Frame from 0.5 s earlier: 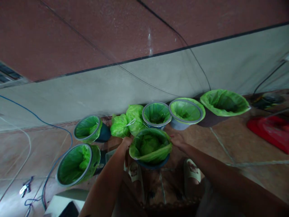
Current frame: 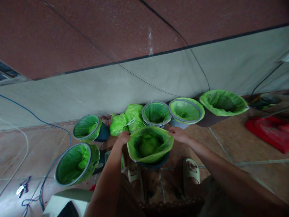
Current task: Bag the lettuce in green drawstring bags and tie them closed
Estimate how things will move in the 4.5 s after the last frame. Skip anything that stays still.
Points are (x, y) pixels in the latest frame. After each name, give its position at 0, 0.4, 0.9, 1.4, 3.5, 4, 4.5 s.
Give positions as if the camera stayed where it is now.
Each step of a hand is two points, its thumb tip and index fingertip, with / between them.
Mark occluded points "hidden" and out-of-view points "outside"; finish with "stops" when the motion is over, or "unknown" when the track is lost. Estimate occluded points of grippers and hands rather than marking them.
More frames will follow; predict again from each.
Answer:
left hand: (129, 137)/(131, 137) (136, 132)/(135, 135) (132, 131)/(134, 129) (137, 137)/(131, 137) (126, 137)/(125, 137) (132, 144)/(131, 144) (129, 142)/(128, 143)
right hand: (168, 133)/(168, 133) (163, 130)/(164, 134) (164, 127)/(160, 125) (168, 132)/(170, 129) (173, 134)/(175, 136) unknown

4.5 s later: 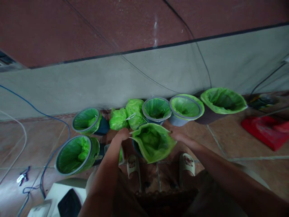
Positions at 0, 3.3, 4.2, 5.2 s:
left hand: (129, 135)/(128, 136) (135, 125)/(136, 126) (161, 117)/(161, 117) (155, 119)/(156, 124)

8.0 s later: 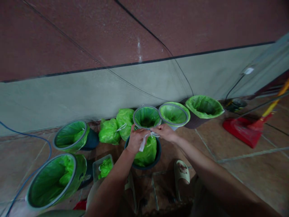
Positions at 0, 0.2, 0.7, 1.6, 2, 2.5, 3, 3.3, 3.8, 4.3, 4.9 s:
right hand: (150, 129)/(159, 135) (151, 134)/(161, 139) (150, 132)/(158, 138) (149, 134)/(151, 138) (151, 139)/(154, 141) (152, 135)/(152, 139) (149, 134)/(151, 139) (150, 135)/(152, 140) (150, 132)/(152, 137) (155, 136)/(156, 138) (154, 141)/(155, 144)

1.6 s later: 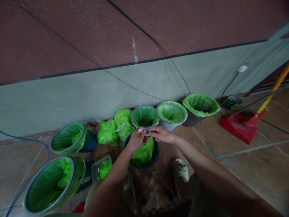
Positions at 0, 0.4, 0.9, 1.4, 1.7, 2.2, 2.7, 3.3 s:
left hand: (149, 131)/(147, 134) (150, 136)/(148, 135) (146, 135)/(148, 133) (149, 134)/(148, 128) (149, 136)/(148, 130) (149, 134)/(147, 129) (145, 134)/(144, 132) (141, 156)/(143, 142)
right hand: (147, 134)/(148, 138) (149, 139)/(151, 141) (149, 135)/(150, 138) (146, 134)/(149, 139) (148, 135)/(150, 140) (147, 132)/(149, 137) (152, 136)/(154, 138) (152, 141)/(153, 144)

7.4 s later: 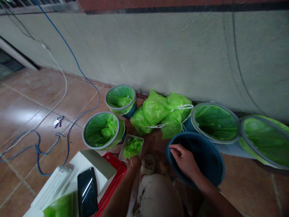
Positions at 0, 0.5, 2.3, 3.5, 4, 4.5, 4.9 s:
empty green drawstring bag: hidden hidden (167, 129) (207, 127) (212, 132) outside hidden
bunch of spare green bags: (133, 148) (135, 147) hidden (139, 138) (136, 143) (133, 150) (133, 150)
right hand: (172, 149)/(168, 148) (167, 154)/(163, 154) (203, 114)/(203, 116) (241, 127)/(246, 135) (252, 136)/(259, 138) unknown

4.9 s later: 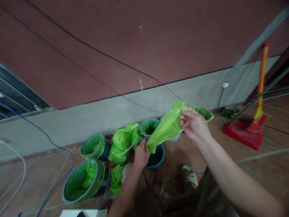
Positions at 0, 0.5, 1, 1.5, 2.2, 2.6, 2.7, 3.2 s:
empty green drawstring bag: (166, 127) (155, 153) (167, 142) (168, 155) (159, 152) (166, 161) (167, 164) (179, 167)
left hand: (146, 147)/(148, 138) (125, 146)/(124, 144) (119, 150)/(120, 149) (123, 150)/(118, 145) (114, 153)/(114, 153) (146, 140)/(140, 129) (157, 139)/(152, 128) (143, 134)/(146, 136)
right hand: (180, 112)/(185, 112) (185, 126)/(180, 129) unknown

